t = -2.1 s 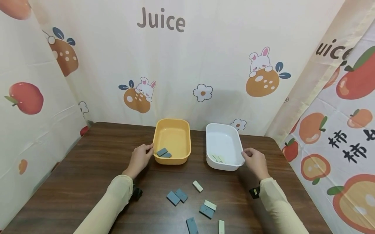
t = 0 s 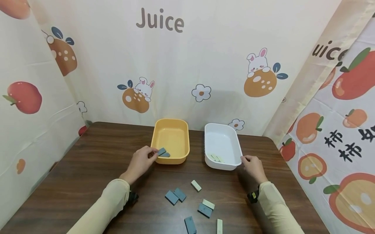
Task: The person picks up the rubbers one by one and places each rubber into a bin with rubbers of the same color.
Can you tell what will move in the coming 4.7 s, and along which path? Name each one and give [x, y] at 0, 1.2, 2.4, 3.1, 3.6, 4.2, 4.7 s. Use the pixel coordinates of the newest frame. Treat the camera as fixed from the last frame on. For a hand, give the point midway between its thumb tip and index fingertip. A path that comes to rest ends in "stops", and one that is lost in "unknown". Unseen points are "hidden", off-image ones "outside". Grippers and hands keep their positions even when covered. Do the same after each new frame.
blue-gray rubber: [172, 198] [172, 198] [172, 199] [171, 198] [173, 187] [172, 170] [170, 157]
left hand: [157, 155] [171, 186] [170, 202] [169, 201] [171, 191] [171, 174] [169, 160]

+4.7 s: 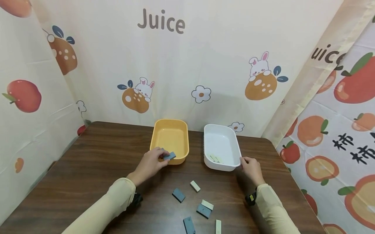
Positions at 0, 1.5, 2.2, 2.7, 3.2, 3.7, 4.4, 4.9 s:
left hand: [169, 160] [174, 156] [173, 158] [173, 150] [169, 146] [161, 144] [153, 144] [151, 145]

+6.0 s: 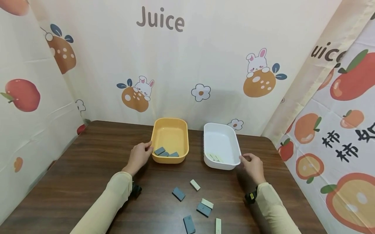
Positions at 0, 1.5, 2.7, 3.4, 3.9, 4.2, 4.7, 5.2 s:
pale green rubber: [195, 185] [195, 185] [195, 185] [195, 185] [194, 184] [194, 185] [195, 181] [196, 176]
right hand: [242, 158] [225, 159] [202, 171] [193, 182] [190, 188] [191, 187] [193, 183] [194, 177]

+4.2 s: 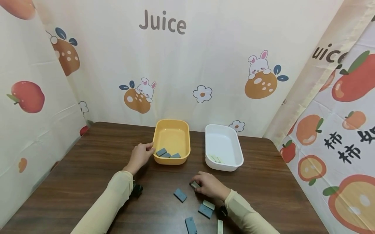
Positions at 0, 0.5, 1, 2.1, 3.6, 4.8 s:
pale green rubber: [196, 186] [197, 182] [198, 177] [212, 160] [225, 154] [223, 159]
right hand: [192, 189] [194, 184] [196, 179] [210, 161] [223, 155] [225, 158]

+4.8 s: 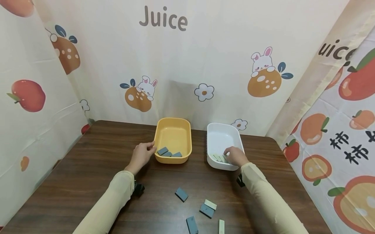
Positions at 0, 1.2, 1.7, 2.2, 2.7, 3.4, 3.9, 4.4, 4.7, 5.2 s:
left hand: [154, 145] [154, 145] [154, 145] [154, 145] [154, 145] [154, 145] [155, 145] [156, 146] [160, 148] [168, 153]
right hand: [227, 158] [228, 151] [234, 149] [243, 150] [246, 154] [246, 158] stops

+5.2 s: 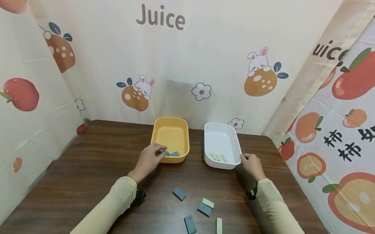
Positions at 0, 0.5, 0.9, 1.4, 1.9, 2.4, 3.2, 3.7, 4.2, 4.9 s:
blue-gray rubber: [179, 194] [179, 194] [179, 194] [179, 194] [180, 194] [181, 194] [182, 186] [180, 174] [178, 165] [172, 152]
left hand: [166, 152] [176, 165] [181, 175] [183, 187] [183, 197] [183, 199] [184, 189] [184, 176] [182, 166] [176, 154]

